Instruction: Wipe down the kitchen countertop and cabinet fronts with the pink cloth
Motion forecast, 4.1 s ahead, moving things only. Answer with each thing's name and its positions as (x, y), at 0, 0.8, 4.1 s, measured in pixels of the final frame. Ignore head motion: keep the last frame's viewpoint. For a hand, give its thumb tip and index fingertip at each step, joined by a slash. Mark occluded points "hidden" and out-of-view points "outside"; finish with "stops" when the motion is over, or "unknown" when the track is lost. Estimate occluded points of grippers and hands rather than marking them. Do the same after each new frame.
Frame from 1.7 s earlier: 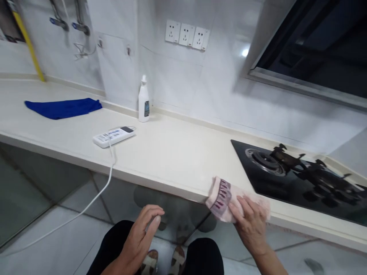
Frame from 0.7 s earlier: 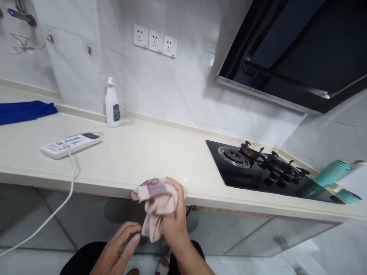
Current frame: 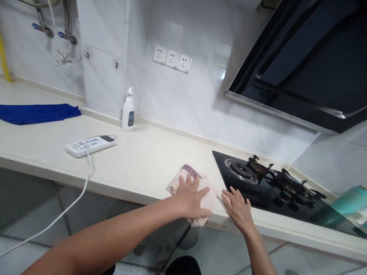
pink cloth with purple band: (193, 192) (137, 180) (149, 142)
left hand: (217, 218)/(211, 188) (131, 197)/(136, 166) (160, 141)/(148, 137)
right hand: (224, 196)/(222, 191) (230, 200)/(228, 192) (235, 203)/(236, 196)

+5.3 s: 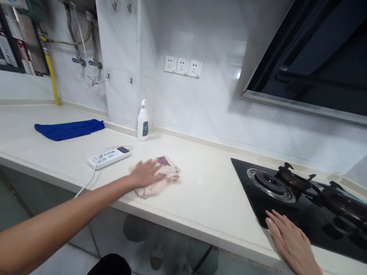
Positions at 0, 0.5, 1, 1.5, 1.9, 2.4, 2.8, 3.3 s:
pink cloth with purple band: (158, 176) (193, 173) (197, 223) (139, 174) (187, 188) (204, 206) (206, 174) (225, 166)
left hand: (167, 174)/(164, 165) (206, 174)/(198, 164) (201, 243)/(207, 213) (147, 172)/(144, 163) (201, 191)/(192, 174) (191, 191)/(188, 172) (175, 201)/(178, 184) (170, 198)/(176, 191)

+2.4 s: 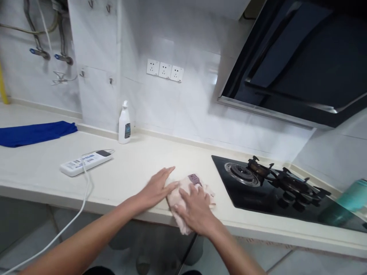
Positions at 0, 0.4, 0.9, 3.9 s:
pink cloth with purple band: (189, 199) (191, 171) (207, 163) (221, 227)
left hand: (178, 186)/(174, 170) (163, 198)/(165, 182) (158, 196)/(163, 189) (161, 196)/(164, 187)
right hand: (176, 204)/(180, 190) (182, 170)/(185, 168) (202, 160)/(203, 160) (226, 216)/(237, 223)

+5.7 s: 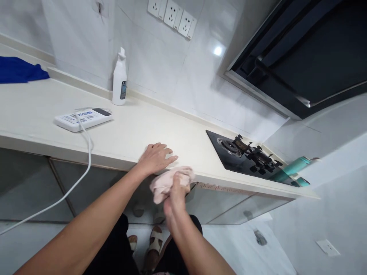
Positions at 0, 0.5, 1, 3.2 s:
pink cloth with purple band: (170, 183) (193, 201) (186, 177) (171, 173)
left hand: (176, 157)/(172, 154) (175, 157)/(171, 155) (162, 160)/(166, 159) (150, 182)/(154, 176)
right hand: (172, 173)/(175, 174) (196, 203)/(198, 188) (180, 183)/(181, 171) (170, 182)/(166, 170)

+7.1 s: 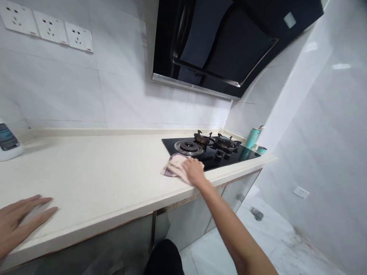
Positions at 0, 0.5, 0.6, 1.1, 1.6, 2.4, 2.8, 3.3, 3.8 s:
pink cloth with purple band: (179, 168) (207, 163) (199, 166) (172, 186) (219, 171) (149, 200) (204, 190) (205, 173) (148, 201)
right hand: (183, 167)/(182, 168) (209, 163)/(210, 163) (199, 169)/(202, 169) (175, 188)/(179, 179) (228, 168)/(227, 169) (153, 211)/(156, 202) (212, 188)/(209, 187) (209, 177)/(211, 168) (160, 197)/(155, 188)

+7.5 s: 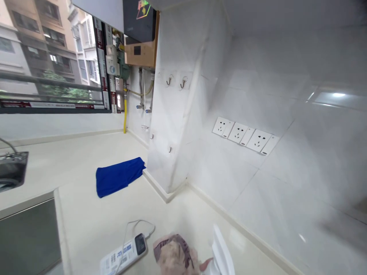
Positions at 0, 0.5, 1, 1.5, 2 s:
white spray bottle: hidden outside (230, 265) (205, 233) (197, 205)
left hand: (204, 269)/(199, 242) outside/(208, 250) outside/(217, 258) outside/(198, 229) (200, 243)/(192, 210)

